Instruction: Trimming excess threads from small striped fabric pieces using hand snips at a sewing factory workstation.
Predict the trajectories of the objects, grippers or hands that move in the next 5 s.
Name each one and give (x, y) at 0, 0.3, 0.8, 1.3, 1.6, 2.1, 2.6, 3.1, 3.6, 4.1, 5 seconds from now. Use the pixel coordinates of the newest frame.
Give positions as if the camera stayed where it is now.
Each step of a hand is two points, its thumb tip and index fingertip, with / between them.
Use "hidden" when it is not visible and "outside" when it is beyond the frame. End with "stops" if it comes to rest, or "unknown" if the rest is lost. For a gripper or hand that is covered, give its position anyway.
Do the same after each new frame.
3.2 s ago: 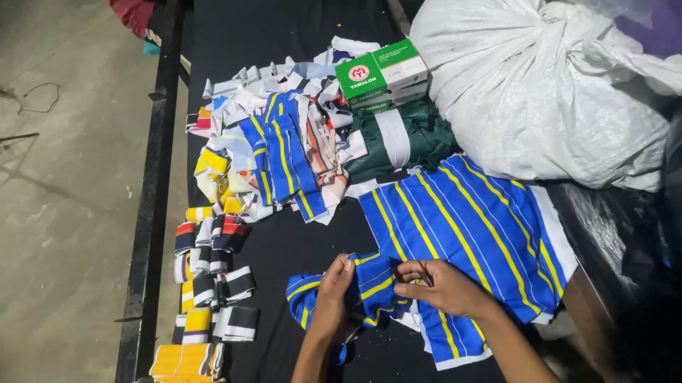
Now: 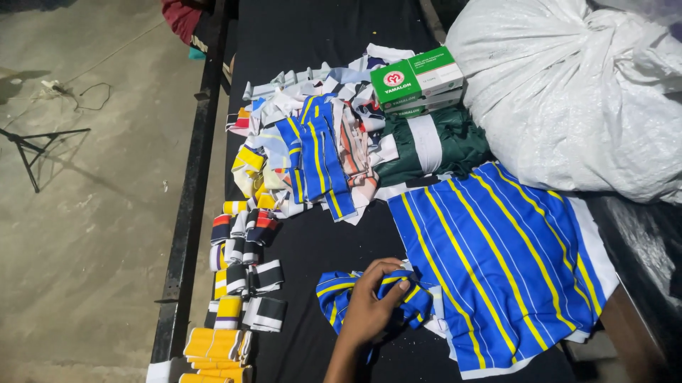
red-handled thread snips: hidden (472, 292) (444, 279) (444, 280) (444, 279) (443, 284) (440, 277) (443, 287) (445, 295) stops
left hand: (406, 280)/(406, 273) (407, 278)/(406, 274) (394, 272)/(397, 265) (400, 279)/(415, 276) (416, 287)/(414, 271) (415, 289)/(414, 271) (414, 294)/(417, 274) (415, 295)/(417, 279) (414, 301)/(418, 282) (419, 301)/(419, 278) (421, 302)/(417, 278)

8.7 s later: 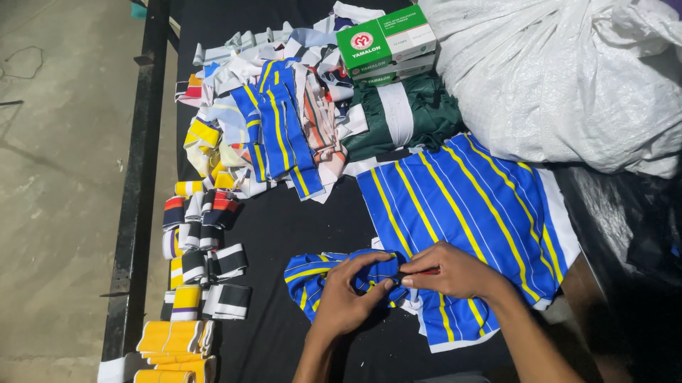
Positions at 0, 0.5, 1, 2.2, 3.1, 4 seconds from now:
right hand: (404, 284)/(394, 275) (404, 282)/(395, 272) (404, 282)/(395, 273) (404, 283)/(396, 277) (405, 282)/(395, 277) (404, 286)/(409, 294)

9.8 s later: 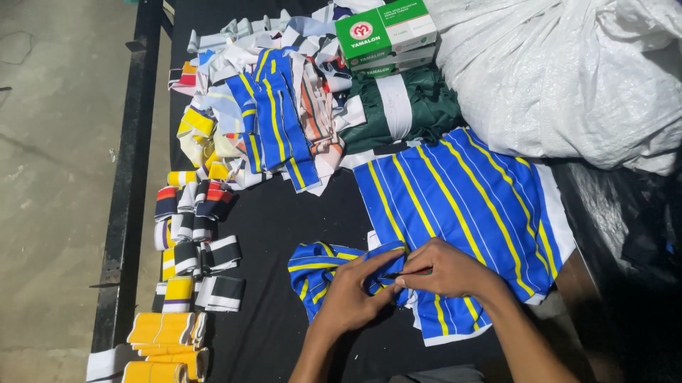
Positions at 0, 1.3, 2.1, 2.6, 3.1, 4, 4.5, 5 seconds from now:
small blue fabric piece with yellow stripes: (346, 272) (359, 271) (361, 270) (359, 271) stops
red-handled thread snips: (409, 273) (435, 239) (438, 235) (431, 237) (420, 260) (410, 269) stops
left hand: (402, 283)/(402, 249) (368, 261)/(358, 258) (383, 270)/(383, 270) (388, 273)/(388, 262) (386, 271)/(384, 257) (394, 279)/(393, 262) stops
right hand: (396, 283)/(410, 291) (416, 252)/(416, 247) (418, 249)/(420, 245) (414, 249)/(413, 245) (414, 266)/(398, 257) (405, 275)/(395, 274) (405, 273)/(398, 278) (404, 274)/(414, 288)

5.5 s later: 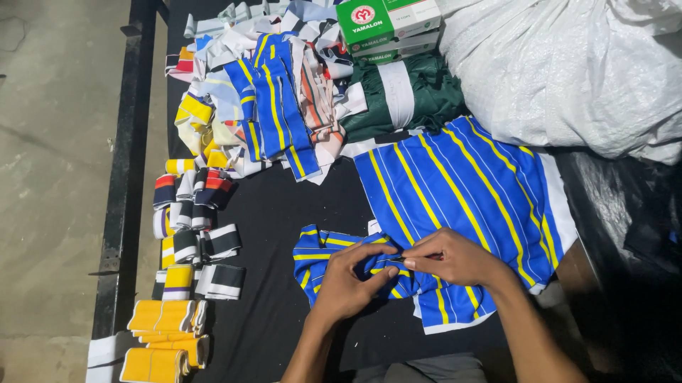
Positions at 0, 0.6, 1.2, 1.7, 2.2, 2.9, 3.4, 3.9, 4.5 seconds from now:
right hand: (404, 264)/(403, 273) (405, 264)/(407, 275) (405, 264)/(418, 279) (407, 263)/(398, 268) (406, 268)/(395, 271) (406, 271)/(400, 276) (406, 271)/(407, 281) stops

